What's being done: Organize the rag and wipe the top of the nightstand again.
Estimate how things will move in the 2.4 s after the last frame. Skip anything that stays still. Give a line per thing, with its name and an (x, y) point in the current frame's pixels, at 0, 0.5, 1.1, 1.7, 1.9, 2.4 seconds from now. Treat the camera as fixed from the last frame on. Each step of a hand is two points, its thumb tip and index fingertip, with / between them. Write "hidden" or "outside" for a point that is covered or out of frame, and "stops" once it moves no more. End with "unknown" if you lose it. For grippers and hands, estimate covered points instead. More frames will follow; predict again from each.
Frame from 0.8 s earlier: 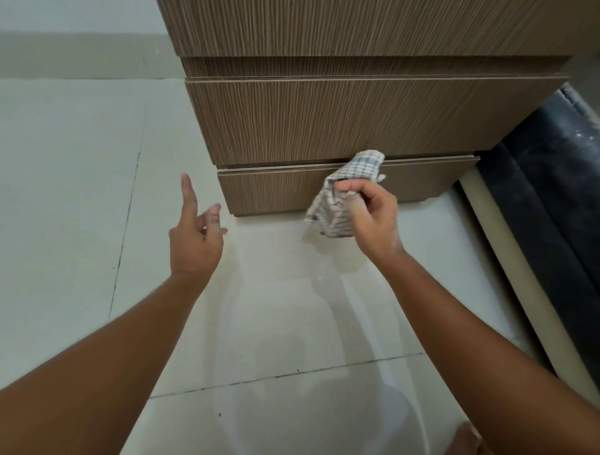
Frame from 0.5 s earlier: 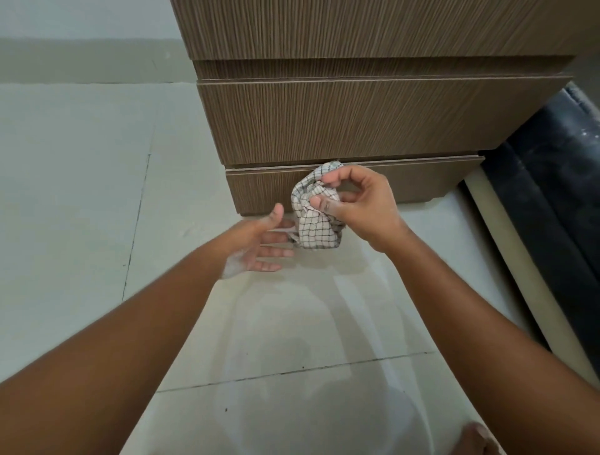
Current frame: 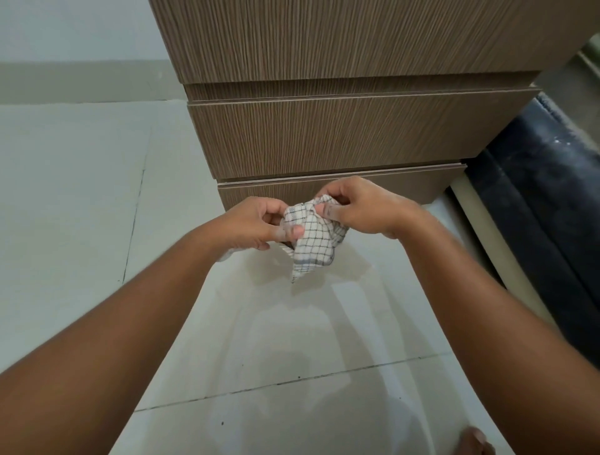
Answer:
white checkered rag: (314, 235) (304, 215) (315, 215) outside hidden outside
left hand: (305, 235)/(299, 228) (307, 210)/(311, 202) (299, 224)/(305, 218) outside outside outside
right hand: (318, 207)/(312, 211) (314, 190)/(313, 185) (322, 203)/(323, 198) outside unknown

